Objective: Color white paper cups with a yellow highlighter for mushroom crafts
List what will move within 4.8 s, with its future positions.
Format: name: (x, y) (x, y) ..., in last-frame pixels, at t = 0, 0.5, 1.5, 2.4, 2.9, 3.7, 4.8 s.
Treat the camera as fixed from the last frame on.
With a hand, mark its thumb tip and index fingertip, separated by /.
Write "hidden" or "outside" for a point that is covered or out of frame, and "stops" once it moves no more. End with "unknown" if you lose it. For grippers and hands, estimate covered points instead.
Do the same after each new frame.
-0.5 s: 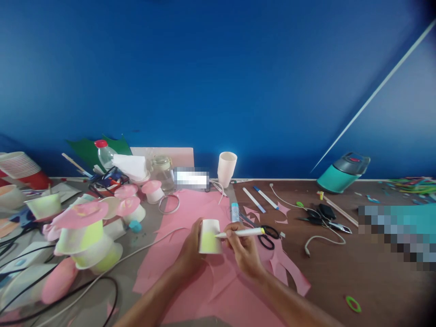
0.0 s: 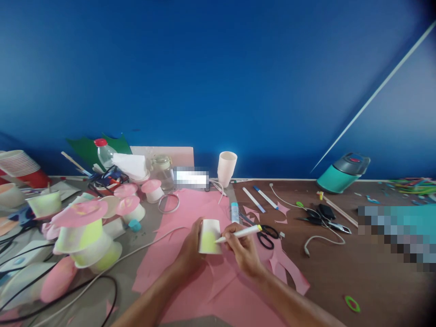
yellow highlighter with white barrel: (239, 233) (239, 232) (237, 235) (235, 241) (231, 246) (239, 233) (235, 243)
right hand: (226, 230)/(225, 239) (226, 231)/(226, 240) (224, 234)/(225, 243) (219, 243)/(219, 250) (215, 249)/(213, 253) (225, 233)/(225, 240) (217, 245)/(216, 249)

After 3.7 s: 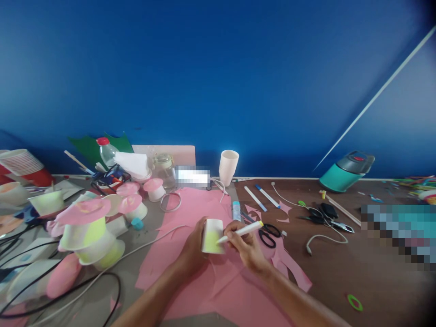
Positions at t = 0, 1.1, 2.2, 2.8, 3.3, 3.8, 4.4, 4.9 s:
yellow highlighter with white barrel: (240, 232) (237, 241) (239, 231) (238, 232) (238, 239) (235, 240) (233, 244) (252, 228)
left hand: (216, 239)/(215, 225) (214, 241)/(213, 223) (214, 240)/(214, 223) (214, 243)/(214, 223) (213, 243)/(214, 225) (214, 242)/(215, 226) (215, 242)/(215, 226) (209, 240)/(207, 217)
right hand: (227, 231)/(227, 238) (219, 243)/(218, 247) (225, 228)/(224, 236) (223, 230)/(221, 235) (222, 234)/(219, 235) (220, 236)/(217, 235) (218, 239)/(214, 240) (241, 220)/(230, 223)

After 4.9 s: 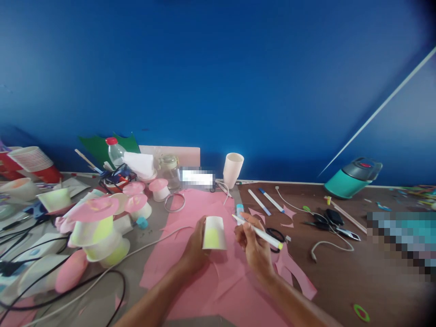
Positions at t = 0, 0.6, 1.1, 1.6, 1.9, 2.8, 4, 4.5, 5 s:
yellow highlighter with white barrel: (258, 232) (234, 253) (248, 249) (245, 231) (242, 232) (243, 229) (242, 232) (242, 232) (255, 230)
right hand: (246, 224)/(235, 226) (230, 245)/(219, 238) (235, 243)/(230, 231) (234, 231)/(234, 238) (230, 233)/(231, 240) (231, 231)/(231, 237) (231, 230)/(233, 238) (231, 230)/(234, 240) (243, 224)/(235, 223)

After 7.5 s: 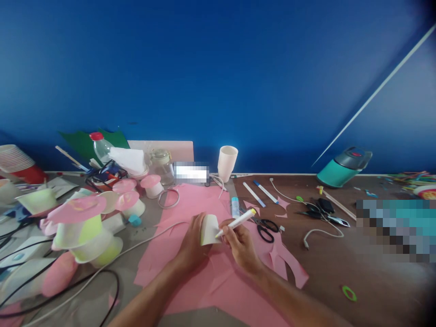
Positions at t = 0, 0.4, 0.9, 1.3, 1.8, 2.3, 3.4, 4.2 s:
right hand: (224, 226)/(219, 230) (220, 228)/(215, 233) (218, 231)/(213, 234) (222, 228)/(216, 235) (226, 223)/(222, 231) (226, 222)/(223, 231) (224, 224)/(223, 233) (230, 217)/(229, 211)

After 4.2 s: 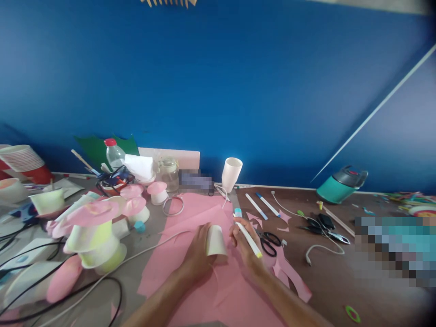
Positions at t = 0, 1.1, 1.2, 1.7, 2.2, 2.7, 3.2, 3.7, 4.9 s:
yellow highlighter with white barrel: (248, 238) (223, 205) (221, 202) (250, 238) (247, 244) (248, 241) (247, 244) stops
left hand: (215, 254)/(213, 225) (225, 262)/(213, 225) (226, 263)/(213, 225) (215, 251)/(214, 226) (220, 247)/(215, 228) stops

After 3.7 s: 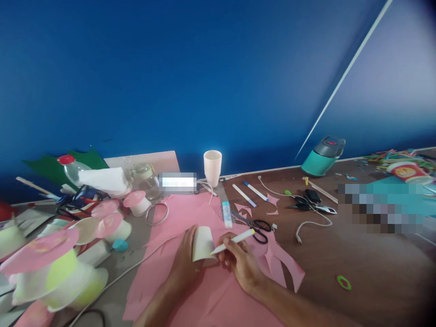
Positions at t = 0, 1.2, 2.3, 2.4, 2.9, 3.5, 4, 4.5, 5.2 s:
yellow highlighter with white barrel: (233, 241) (232, 242) (227, 266) (227, 272) (231, 235) (229, 236) (231, 233) (229, 238) (232, 233)
left hand: (209, 251)/(199, 228) (209, 252)/(199, 227) (209, 253)/(193, 222) (210, 254)/(194, 223) (206, 249)/(199, 227) (208, 251)/(201, 229) stops
right hand: (224, 236)/(221, 249) (225, 233)/(222, 249) (221, 258)/(209, 251) (220, 261)/(208, 254) (225, 238)/(216, 242) (220, 239)/(216, 246) (223, 234)/(220, 243) (221, 240)/(218, 248) (223, 235)/(222, 243)

